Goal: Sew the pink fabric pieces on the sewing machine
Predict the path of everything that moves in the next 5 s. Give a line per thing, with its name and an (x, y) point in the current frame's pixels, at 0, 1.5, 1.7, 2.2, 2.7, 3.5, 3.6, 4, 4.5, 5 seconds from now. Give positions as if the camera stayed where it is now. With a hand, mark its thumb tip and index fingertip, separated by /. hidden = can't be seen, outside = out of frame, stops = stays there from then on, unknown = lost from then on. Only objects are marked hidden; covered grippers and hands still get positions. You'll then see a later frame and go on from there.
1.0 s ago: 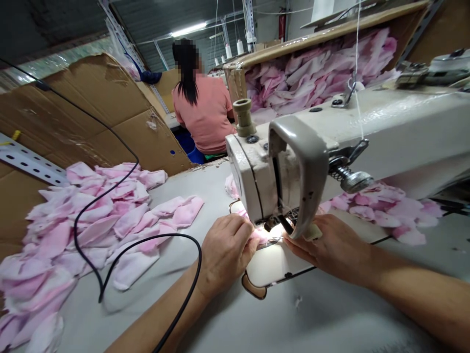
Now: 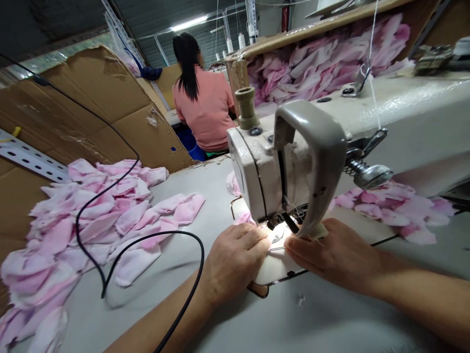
gathered pink fabric piece: (250, 223) (258, 235) (251, 231) (250, 229) (248, 223) (249, 226) (249, 226) (251, 229) (249, 232) (251, 247)
metal tweezers: (281, 248) (288, 240) (294, 238) (295, 239) (290, 242) (344, 206) (345, 211) (349, 231) (355, 265) (335, 265)
left hand: (269, 253)/(274, 246) (256, 250)/(261, 248) (247, 247)/(252, 247) (263, 257)/(260, 242) (265, 258)/(266, 253) (258, 261)/(267, 247) (259, 261)/(267, 248) (264, 265)/(263, 257) (266, 255)/(269, 258) (297, 345)/(308, 335)
right hand: (294, 239)/(304, 256) (297, 234)/(300, 240) (301, 235)/(305, 244) (299, 241)/(301, 248) (297, 243)/(302, 247) (358, 211)/(359, 209) unknown

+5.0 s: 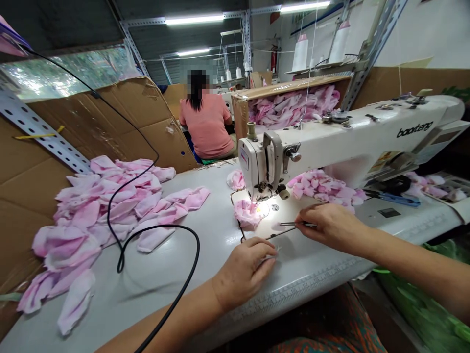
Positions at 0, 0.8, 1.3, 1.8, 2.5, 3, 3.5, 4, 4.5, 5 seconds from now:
metal tweezers: (298, 225) (286, 244) (283, 254) (285, 255) (279, 246) (276, 249) (295, 256) (301, 242) (291, 234) (292, 236)
small pale pink fabric piece: (278, 228) (257, 247) (257, 253) (260, 253) (256, 237) (256, 236) (264, 229) (273, 215) (269, 212) (270, 213)
left hand: (273, 257)/(280, 257) (263, 250)/(257, 240) (262, 252)/(259, 252) (262, 253)/(265, 262) (260, 238)/(261, 248) (264, 238)/(260, 244) (252, 223)/(254, 223) (257, 228)/(251, 229) (255, 226)/(260, 222) (253, 221)/(257, 223)
right hand: (299, 223)/(303, 228) (290, 249)/(284, 249) (281, 255)/(285, 267) (282, 258)/(280, 264) (280, 249)/(276, 251) (274, 252)/(269, 254) (274, 237)/(280, 249) (278, 220)/(282, 226) (273, 217)/(280, 226) (274, 220)/(281, 228)

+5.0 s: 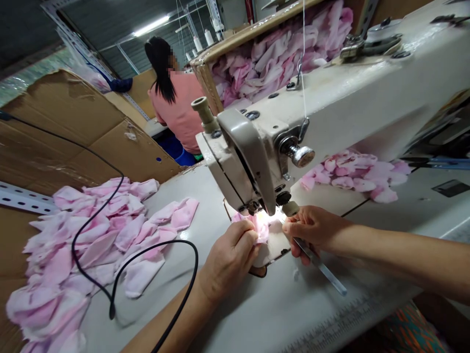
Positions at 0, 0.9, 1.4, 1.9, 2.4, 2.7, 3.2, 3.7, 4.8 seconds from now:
metal tweezers: (313, 258) (317, 263) (320, 265) (318, 264) (301, 269) (292, 286) (295, 288) (295, 232) (289, 232)
small pale pink fabric piece: (275, 227) (277, 230) (277, 231) (275, 230) (269, 233) (266, 236) (265, 242) (265, 238) (267, 237)
left hand: (255, 242)/(261, 244) (264, 238)/(265, 243) (253, 250)/(260, 253) (265, 240)/(262, 243) (261, 231)/(258, 241) (261, 239)/(260, 244) (260, 244)/(260, 250) (264, 247)/(265, 246) (263, 244)/(268, 247)
right hand: (282, 234)/(294, 249) (288, 234)/(293, 247) (287, 236)/(292, 244) (287, 234)/(292, 248) (275, 239)/(282, 261) (262, 246)/(270, 268) (268, 253)/(268, 263) (302, 234)/(304, 233) (296, 230)/(300, 238)

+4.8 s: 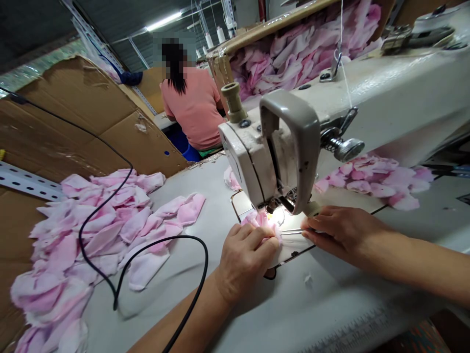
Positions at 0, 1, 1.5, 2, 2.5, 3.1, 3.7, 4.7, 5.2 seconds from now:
gathered pink fabric piece: (258, 222) (258, 221) (258, 221) (258, 221) (259, 221) (256, 219) (255, 218) (249, 214) (248, 211)
metal tweezers: (300, 232) (292, 237) (290, 238) (291, 238) (297, 223) (296, 224) (293, 224) hidden hidden
left hand: (274, 243)/(278, 246) (273, 246)/(278, 243) (271, 243)/(277, 243) (272, 240)/(276, 241) (272, 240)/(278, 240) (273, 242)/(281, 239) (275, 240)/(278, 240) (277, 255)/(272, 239) (274, 241)/(273, 236)
right hand: (307, 231)/(311, 240) (300, 232)/(307, 240) (300, 231)/(306, 241) (300, 233)/(306, 242) (305, 220)/(310, 226) (304, 221)/(314, 229) (304, 217)/(309, 228) (313, 213)/(310, 225) (301, 209)/(309, 225)

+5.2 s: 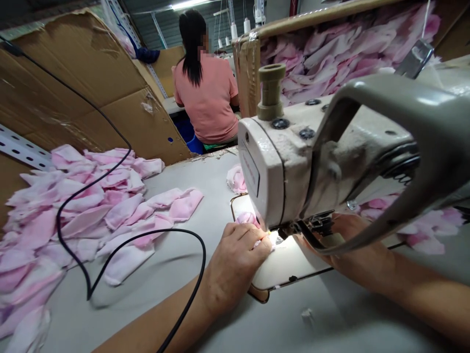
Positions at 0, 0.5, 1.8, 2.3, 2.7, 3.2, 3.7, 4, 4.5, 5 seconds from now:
gathered pink fabric piece: (248, 220) (248, 219) (259, 226) (260, 236) (259, 230) (256, 227) (261, 230) (263, 234) (263, 230) (263, 238)
metal tweezers: hidden hidden (297, 240) (298, 242) (287, 237) (287, 241) (292, 242) stops
left hand: (272, 259)/(272, 252) (275, 261)/(272, 247) (272, 248)/(270, 254) (272, 256)/(281, 248) (269, 249)/(279, 245) (271, 251)/(278, 251) (274, 243)/(271, 248) (273, 244)/(273, 245) (272, 243)/(273, 242) (268, 238)/(268, 241)

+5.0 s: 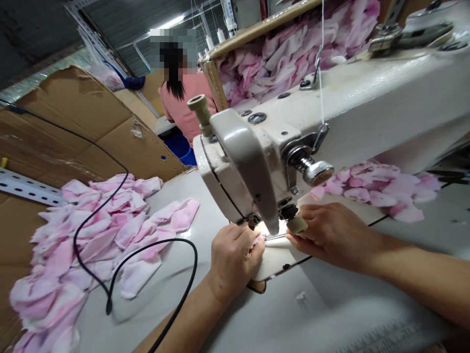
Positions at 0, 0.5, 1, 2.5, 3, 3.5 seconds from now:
gathered pink fabric piece: (254, 235) (242, 229) (245, 230) (240, 225) (241, 221) (242, 225)
left hand: (258, 234)/(259, 237) (264, 244)/(269, 239) (262, 246)/(269, 243) (258, 248)/(268, 234) (255, 245)/(257, 245) (260, 246)/(265, 245)
right hand: (295, 229)/(305, 239) (297, 226)/(308, 233) (297, 229)/(308, 239) (299, 226)/(299, 231) stops

